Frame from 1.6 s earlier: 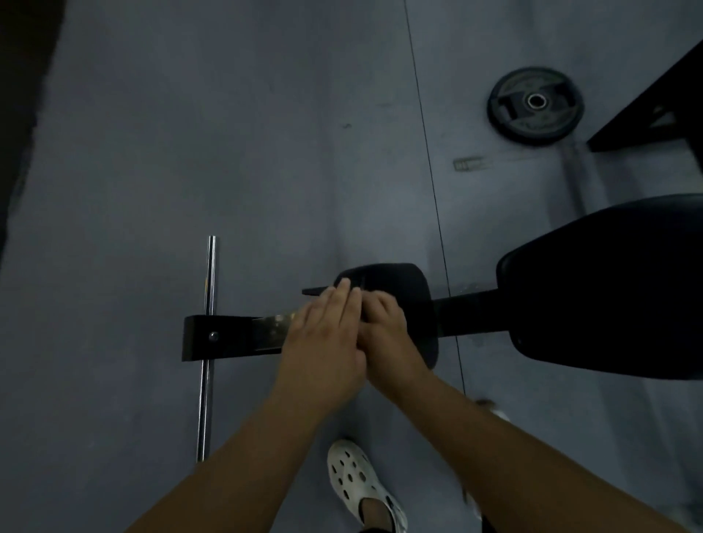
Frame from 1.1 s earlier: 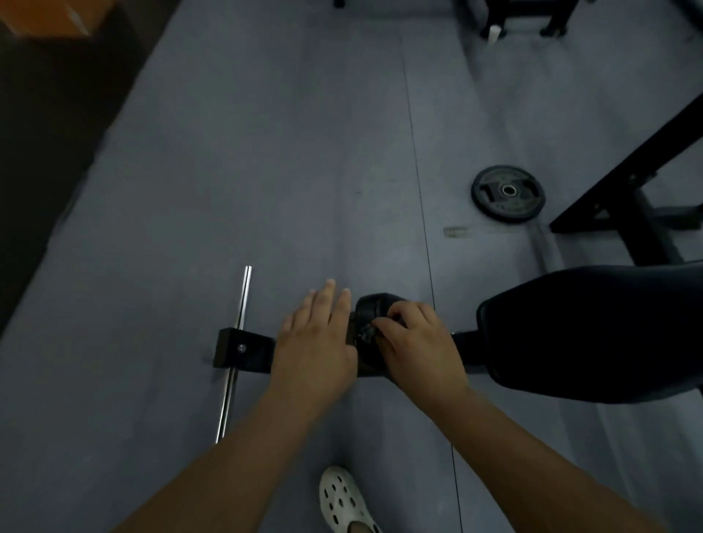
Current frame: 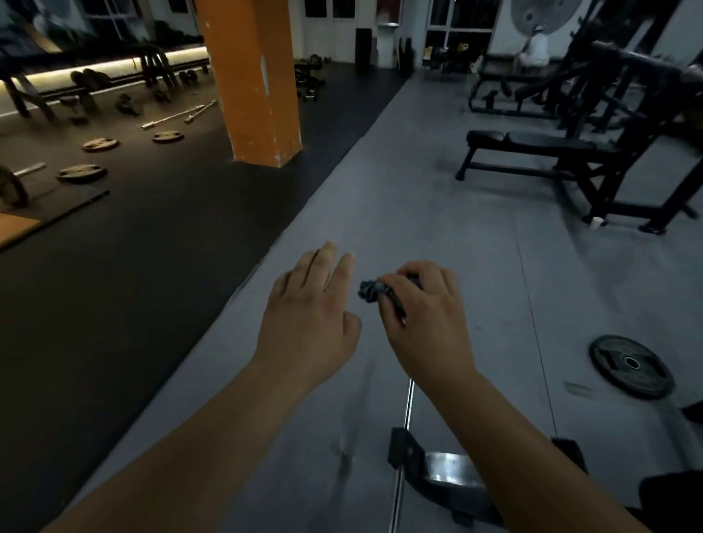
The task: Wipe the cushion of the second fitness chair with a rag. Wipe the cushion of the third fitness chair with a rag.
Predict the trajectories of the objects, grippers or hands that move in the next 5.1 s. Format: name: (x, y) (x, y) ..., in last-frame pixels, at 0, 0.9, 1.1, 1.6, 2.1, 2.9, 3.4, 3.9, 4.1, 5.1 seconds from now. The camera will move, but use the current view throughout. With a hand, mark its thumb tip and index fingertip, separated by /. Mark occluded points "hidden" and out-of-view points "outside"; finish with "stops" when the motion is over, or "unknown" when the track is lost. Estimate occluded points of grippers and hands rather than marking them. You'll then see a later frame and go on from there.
blue-grey rag: (379, 291) (384, 127) (385, 111) (422, 87) (432, 70) (463, 61) (480, 62) (508, 64) (519, 65) (573, 94)
left hand: (342, 311)/(343, 260) (361, 125)/(370, 111) (364, 106)/(374, 95) (407, 85)/(416, 75) (420, 67)/(426, 58) (454, 60)/(460, 58) (473, 59)/(481, 60) (503, 62)/(513, 60) (516, 63)/(525, 61) (578, 93)/(586, 96)
right hand: (387, 291)/(388, 284) (387, 126)/(390, 124) (387, 110)/(391, 109) (423, 86)/(426, 86) (433, 70)/(434, 69) (463, 61)/(464, 60) (481, 61)/(483, 62) (508, 63)/(510, 65) (518, 63)/(521, 66) (577, 92)/(575, 95)

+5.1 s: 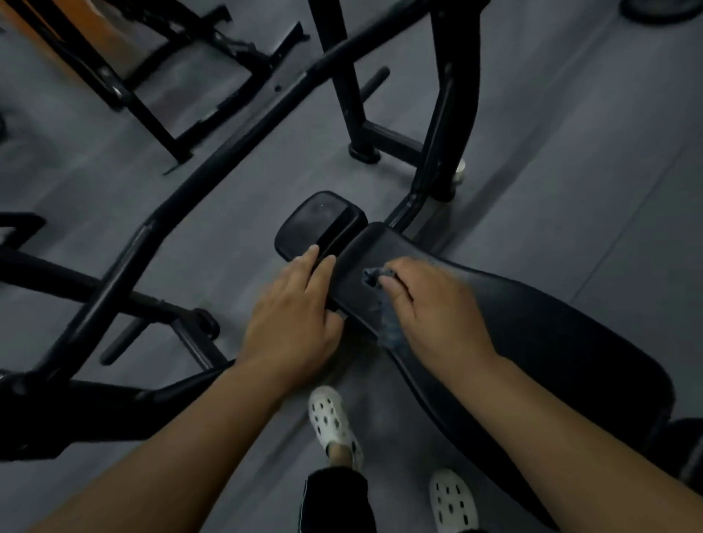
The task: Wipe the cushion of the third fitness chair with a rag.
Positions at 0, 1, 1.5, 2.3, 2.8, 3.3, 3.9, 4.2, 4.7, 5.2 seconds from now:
blue-grey rag: (383, 302) (319, 232) (315, 198) (298, 210) (323, 231) (360, 240) (362, 234) (394, 236) (381, 262) (419, 278)
left hand: (333, 304)/(326, 252) (296, 240)/(293, 218) (291, 229)/(290, 206) (282, 237)/(283, 218) (297, 241)/(300, 226) (308, 251)/(317, 230) (333, 253)/(346, 238) (354, 264)/(365, 248) (364, 255)/(372, 240) (378, 259)/(388, 243)
right hand: (386, 272)/(386, 287) (327, 198)/(340, 188) (292, 220)/(303, 204) (282, 233)/(291, 216) (316, 255)/(318, 237) (354, 269)/(358, 248) (338, 260)/(350, 242) (372, 253)/(386, 238) (359, 285)/(370, 267) (395, 306)/(411, 282)

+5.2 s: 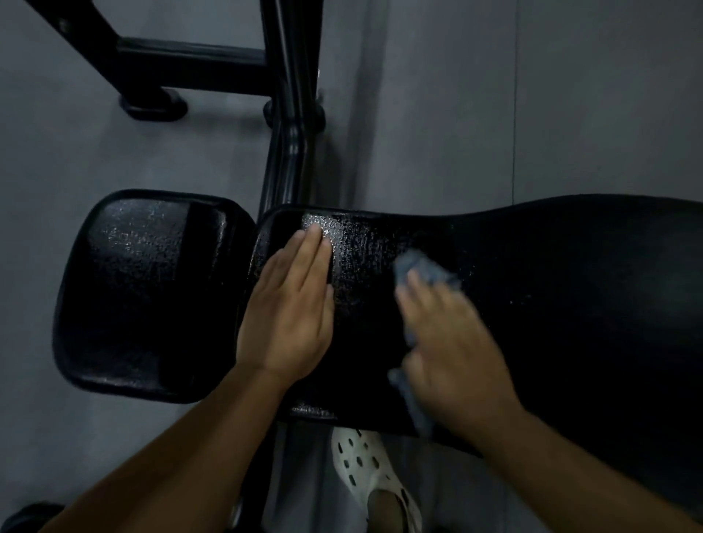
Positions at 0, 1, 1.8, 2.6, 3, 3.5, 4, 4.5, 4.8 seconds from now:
blue-grey rag: (421, 277) (383, 319) (464, 389) (462, 345) (488, 373) (540, 377) (550, 337) (534, 340) (513, 261)
left hand: (325, 284)/(320, 240) (342, 299)/(345, 251) (368, 360)/(361, 301) (417, 301)/(419, 257) (444, 333)/(441, 277) (474, 364)/(474, 304) (513, 365)/(504, 296) (526, 340)/(514, 277) (522, 317)/(510, 268)
right hand: (416, 356)/(406, 290) (359, 375)/(361, 308) (457, 447)/(432, 373) (474, 353)/(447, 282) (498, 386)/(467, 319) (540, 378)/(549, 315) (543, 358)/(547, 294) (534, 349)/(527, 293) (537, 242)/(541, 205)

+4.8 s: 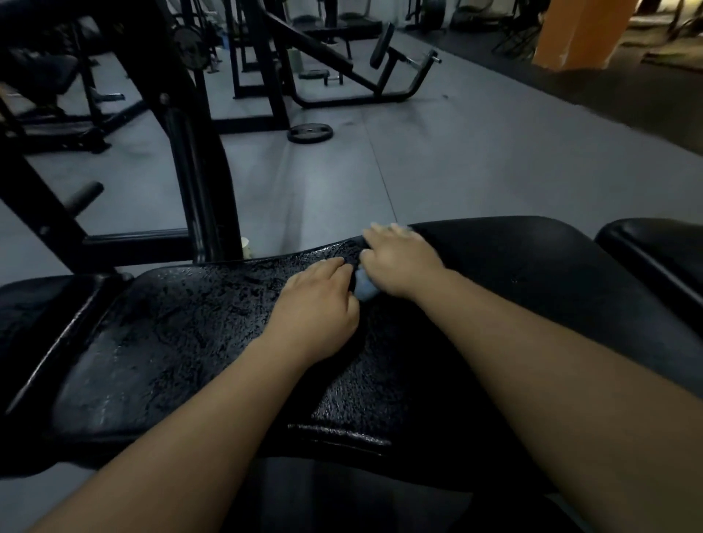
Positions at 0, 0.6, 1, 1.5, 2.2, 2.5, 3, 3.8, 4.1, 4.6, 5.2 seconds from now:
blue-grey rag: (365, 284) (426, 341) (489, 384) (522, 285) (528, 294) (466, 239) (476, 233) (585, 293) (610, 290) (674, 331) (520, 261)
left hand: (350, 294)/(348, 275) (373, 316)/(369, 287) (415, 339)/(407, 308) (441, 333)/(425, 296) (451, 284)/(441, 256) (456, 275)/(443, 253) (458, 275)/(443, 250) (565, 302)/(524, 272) (602, 320)/(551, 284) (621, 330)/(555, 293) (548, 280)/(522, 263)
right hand: (365, 254)/(367, 237) (424, 337)/(398, 294) (486, 378)/(455, 319) (493, 308)/(492, 273) (530, 324)/(498, 287) (456, 262)/(446, 236) (479, 259)/(457, 232) (603, 331)/(547, 287) (625, 330)/(569, 288) (686, 365)/(633, 312) (525, 241)/(521, 234)

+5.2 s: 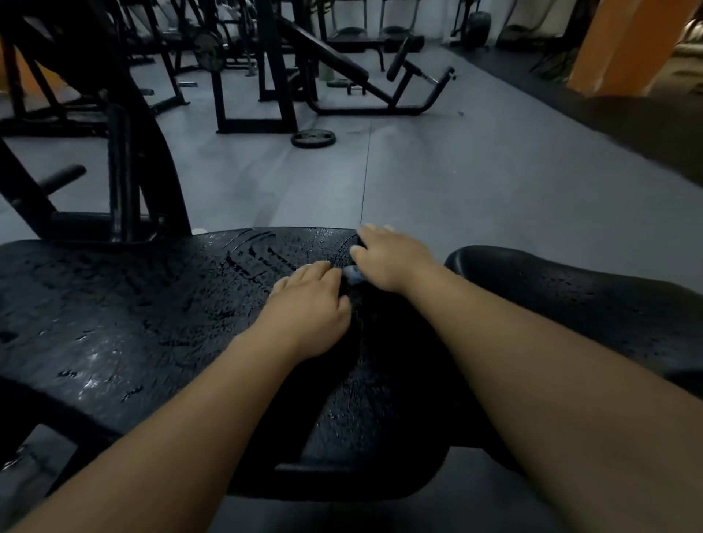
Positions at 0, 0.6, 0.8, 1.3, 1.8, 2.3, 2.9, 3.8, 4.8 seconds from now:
blue-grey rag: (353, 274) (387, 329) (416, 303) (418, 423) (539, 310) (464, 290) (544, 303) (602, 285) outside
left hand: (342, 293)/(338, 275) (344, 298)/(343, 273) (364, 316)/(359, 287) (381, 356)/(392, 317) (464, 351)/(467, 321) (456, 322)/(445, 311) (510, 338)/(506, 304) (584, 330)/(557, 299) outside
right hand: (352, 254)/(364, 248) (365, 387)/(360, 339) (400, 334)/(396, 298) (430, 428)/(408, 419) (525, 343)/(511, 298) (464, 281)/(478, 264) (541, 352)/(513, 318) (590, 319)/(564, 285) outside

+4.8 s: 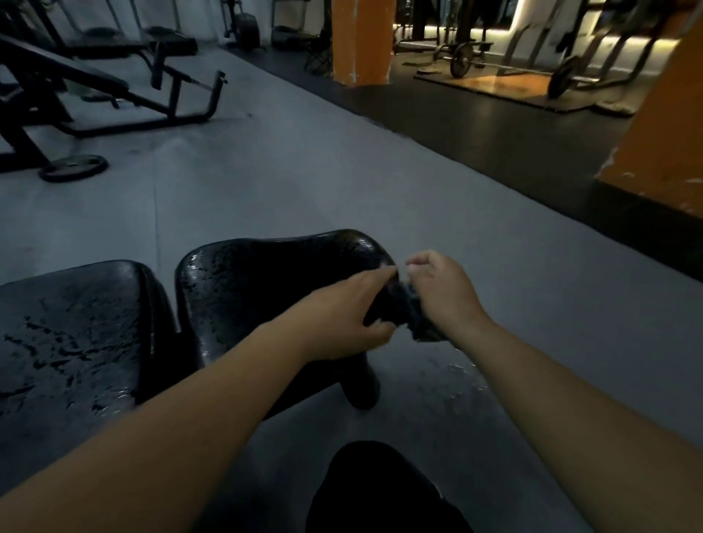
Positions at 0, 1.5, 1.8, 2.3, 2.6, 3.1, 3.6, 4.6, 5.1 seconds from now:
blue-grey rag: (415, 310) (624, 307) (631, 284) (652, 303) (633, 300) (603, 294) (577, 300) (584, 281) (580, 283)
left hand: (394, 322)/(397, 260) (629, 315)/(612, 320) (620, 275)/(617, 268) (587, 310)/(674, 249) (556, 292)/(561, 287) (632, 337)/(609, 327) (542, 289)/(556, 277) (581, 282)/(568, 270) (568, 274)/(573, 259)
right hand: (409, 270)/(402, 272) (619, 289)/(619, 290) (612, 310)/(593, 281) (602, 332)/(615, 307) (588, 316)/(584, 306) (607, 286)/(607, 277) (570, 325)/(582, 325) (591, 289)/(584, 260) (573, 253)/(570, 251)

